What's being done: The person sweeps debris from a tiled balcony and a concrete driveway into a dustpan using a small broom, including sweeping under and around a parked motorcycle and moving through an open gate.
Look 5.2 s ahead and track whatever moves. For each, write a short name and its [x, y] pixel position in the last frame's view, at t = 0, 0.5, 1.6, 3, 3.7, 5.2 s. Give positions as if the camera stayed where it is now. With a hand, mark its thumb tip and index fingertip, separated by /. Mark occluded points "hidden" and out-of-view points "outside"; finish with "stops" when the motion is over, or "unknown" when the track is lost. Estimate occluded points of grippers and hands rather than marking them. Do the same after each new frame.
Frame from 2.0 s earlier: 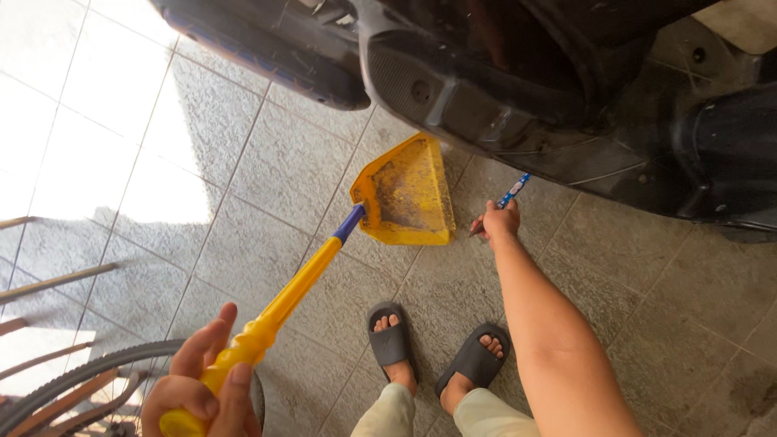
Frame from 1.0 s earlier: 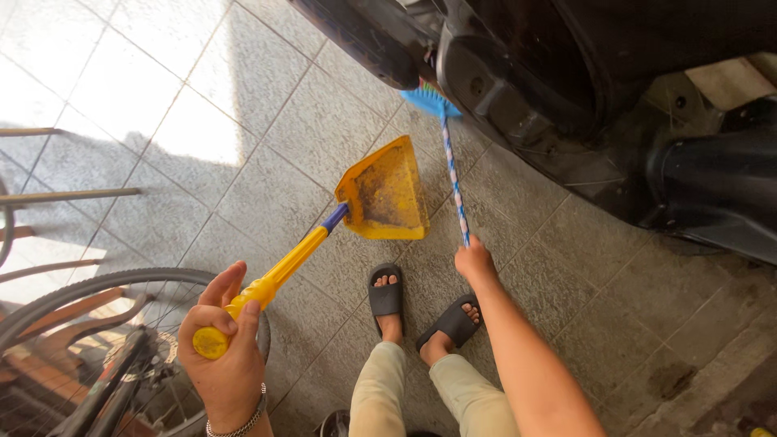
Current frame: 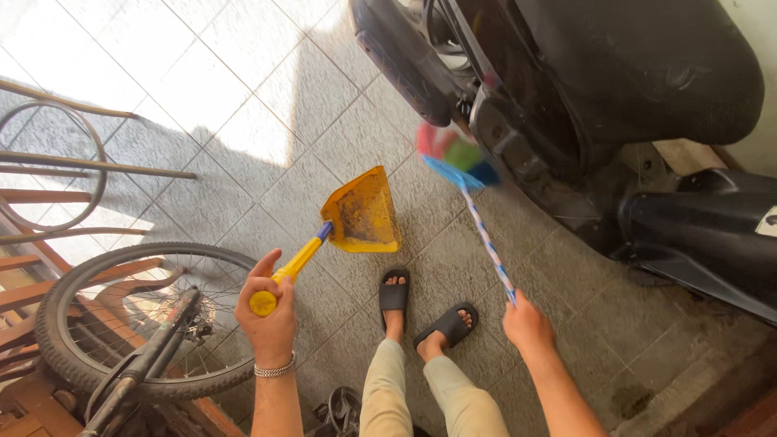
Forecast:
yellow long-handled dustpan: [353, 217] [372, 224] [330, 245] [98, 34] outside outside
small blue broom with multicolored bristles: [465, 191] [392, 169] [476, 235] [273, 45] [279, 42] outside
left hand: [287, 275]/[277, 288] [298, 284]/[290, 295] [264, 286]/[255, 296] [70, 101]/[55, 113] [0, 143]/outside outside
right hand: [508, 303]/[517, 288] [441, 261]/[443, 246] [535, 340]/[541, 332] [321, 101]/[326, 102] [365, 52]/[371, 58] outside

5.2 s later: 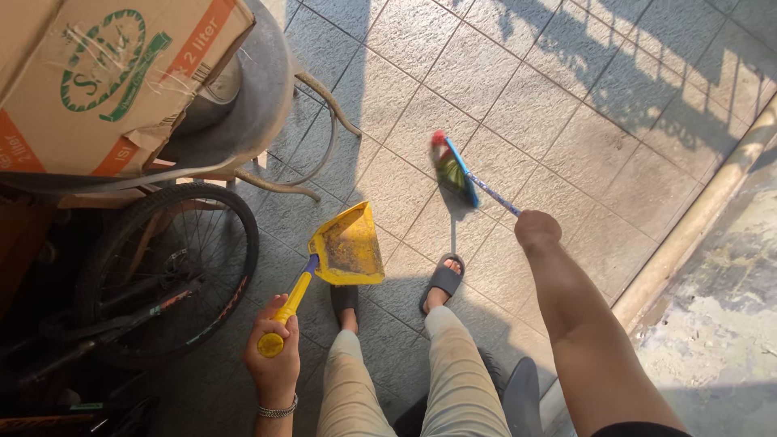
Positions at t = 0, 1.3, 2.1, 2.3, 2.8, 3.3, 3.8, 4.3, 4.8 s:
yellow long-handled dustpan: [339, 250] [367, 249] [333, 255] [334, 259] [344, 271] [432, 241] [476, 189] [477, 179] [505, 138]
small blue broom with multicolored bristles: [470, 178] [486, 141] [445, 117] [460, 136] [416, 156] [438, 170] [517, 64] [486, 122] [512, 87]
left hand: [296, 317]/[287, 329] [352, 306]/[347, 317] [322, 307]/[315, 319] [319, 297]/[310, 309] [316, 304]/[308, 314] [398, 304]/[400, 319] [462, 274]/[464, 288] [460, 261]/[462, 274] [484, 215]/[485, 227]
right hand: [525, 219]/[523, 223] [547, 175]/[547, 179] [520, 155]/[525, 160] [553, 191]/[559, 194] [547, 220]/[550, 218] [521, 166]/[522, 163] [580, 79]/[580, 83] [579, 103]/[578, 107] [625, 84]/[623, 88]

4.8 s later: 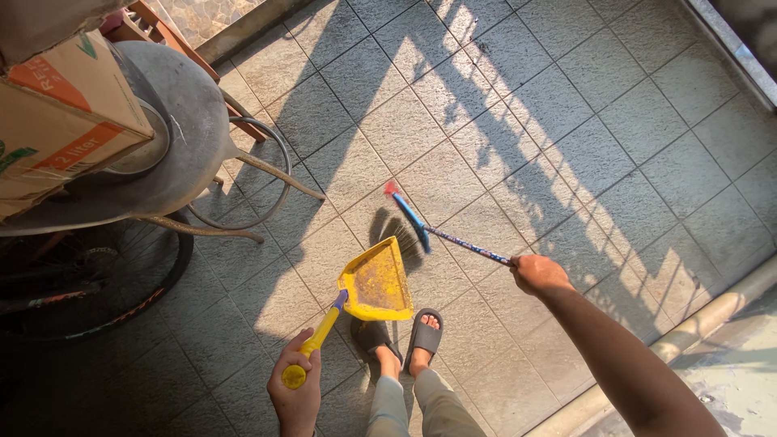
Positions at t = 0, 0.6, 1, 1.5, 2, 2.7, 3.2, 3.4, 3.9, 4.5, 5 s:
yellow long-handled dustpan: [369, 285] [455, 283] [520, 290] [534, 304] [586, 354] [600, 353] [633, 368] [656, 388] [701, 377] [739, 307] [771, 248]
small blue broom with multicolored bristles: [426, 228] [513, 242] [552, 394] [553, 283] [535, 406] [578, 393] [604, 418] [599, 396] [676, 401] [689, 318] [659, 256]
left hand: [318, 351]/[308, 365] [396, 320]/[388, 329] [468, 308]/[462, 312] [472, 310]/[467, 315] [532, 337]/[526, 338] [544, 349]/[540, 352] [580, 362]/[578, 366] [608, 377]/[607, 378] [645, 360]/[646, 361] [680, 313]/[678, 318] [719, 261]/[717, 264]
right hand: [513, 268]/[515, 269] [545, 365]/[546, 360] outside [528, 396]/[527, 391] outside outside outside outside outside [674, 419]/[675, 413] [661, 331]/[656, 334]

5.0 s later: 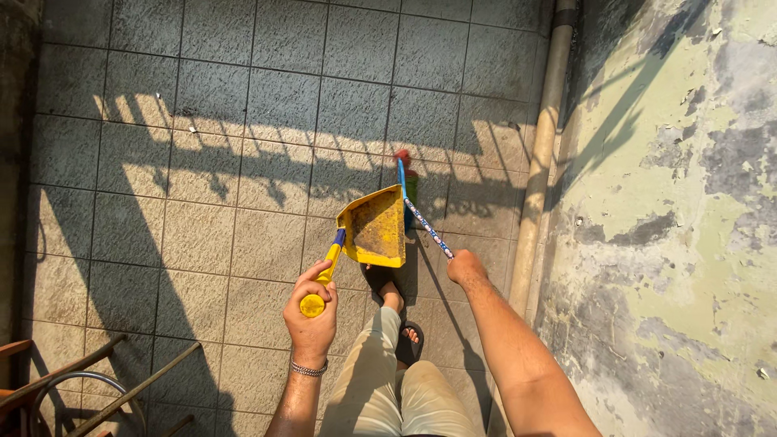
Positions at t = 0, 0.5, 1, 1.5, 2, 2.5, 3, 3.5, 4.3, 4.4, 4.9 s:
yellow long-handled dustpan: [367, 229] [314, 175] [337, 146] [421, 89] [443, 63] [442, 40] [404, 34] outside outside outside outside
small blue broom with multicolored bristles: [408, 203] [471, 177] [430, 130] [478, 122] [553, 62] [423, 50] [500, 55] [470, 23] outside outside outside
left hand: [333, 286]/[326, 298] [278, 234]/[272, 246] [302, 208]/[296, 219] [385, 151]/[382, 160] [418, 116]/[417, 124] [400, 94]/[398, 101] [374, 94]/[373, 101] [368, 54]/[367, 60] outside outside outside
right hand: [450, 264]/[455, 262] [493, 240]/[503, 242] [505, 205]/[505, 198] [523, 166]/[524, 166] [599, 120]/[601, 120] [513, 88]/[511, 87] [539, 102]/[542, 107] [557, 71]/[556, 71] [501, 14]/[503, 15] [536, 0]/[540, 1] outside

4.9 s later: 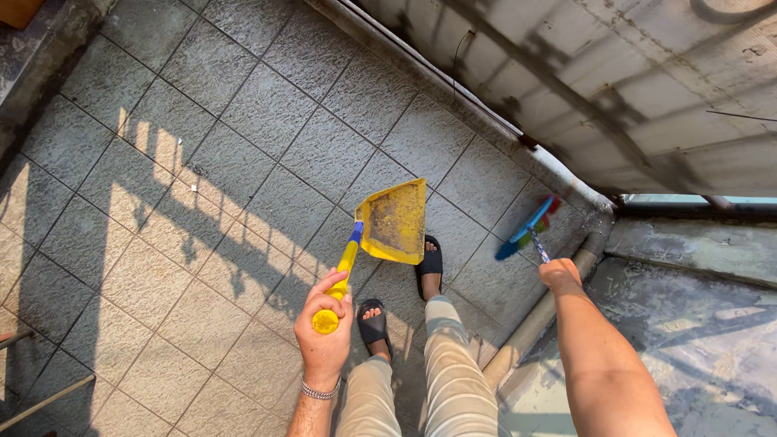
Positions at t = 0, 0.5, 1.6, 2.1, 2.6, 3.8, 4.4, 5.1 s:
yellow long-handled dustpan: [385, 223] [357, 176] [172, 181] [76, 154] [49, 108] [85, 242] [237, 313] [223, 293]
small blue broom with multicolored bristles: [532, 232] [373, 128] [338, 93] [224, 93] [236, 43] [105, 133] [220, 185] [237, 193]
left hand: [350, 298]/[340, 312] [335, 256]/[329, 269] [186, 259]/[180, 273] [94, 231]/[84, 243] [72, 179]/[62, 188] [137, 326]/[129, 336] [329, 381]/[332, 391] [312, 357]/[316, 368]
right hand: [545, 267]/[552, 268] [455, 163]/[454, 163] [397, 118]/[404, 118] [320, 95]/[323, 89] [288, 49]/[296, 47] [161, 26]/[165, 24] [195, 93]/[201, 91] [206, 99]/[206, 91]

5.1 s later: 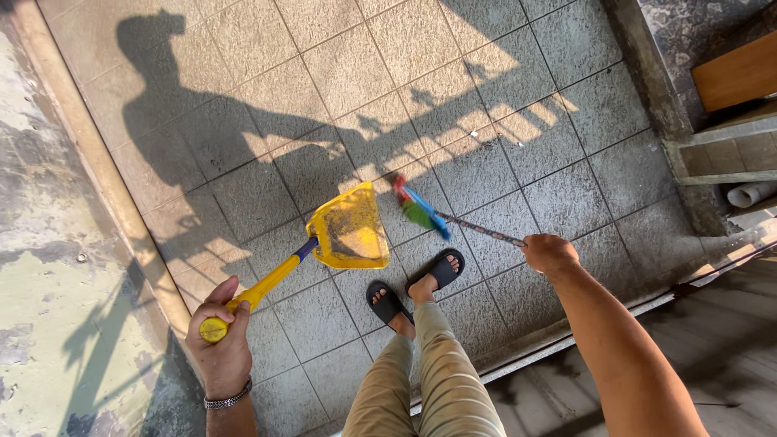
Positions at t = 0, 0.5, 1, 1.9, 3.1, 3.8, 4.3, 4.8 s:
yellow long-handled dustpan: [342, 232] [279, 254] [293, 189] [320, 33] outside outside outside outside
small blue broom with multicolored bristles: [437, 215] [359, 190] [409, 147] [421, 96] [447, 63] outside [489, 48] outside
left hand: [244, 304]/[231, 314] [168, 360]/[148, 377] [190, 284]/[178, 294] [212, 102]/[193, 102] outside outside outside outside
right hand: [523, 249]/[530, 248] [439, 229]/[446, 229] [470, 199]/[479, 201] [470, 158]/[477, 167] [478, 140]/[481, 157] [429, 40]/[430, 52] [481, 116]/[474, 136] [484, 48]/[482, 67]

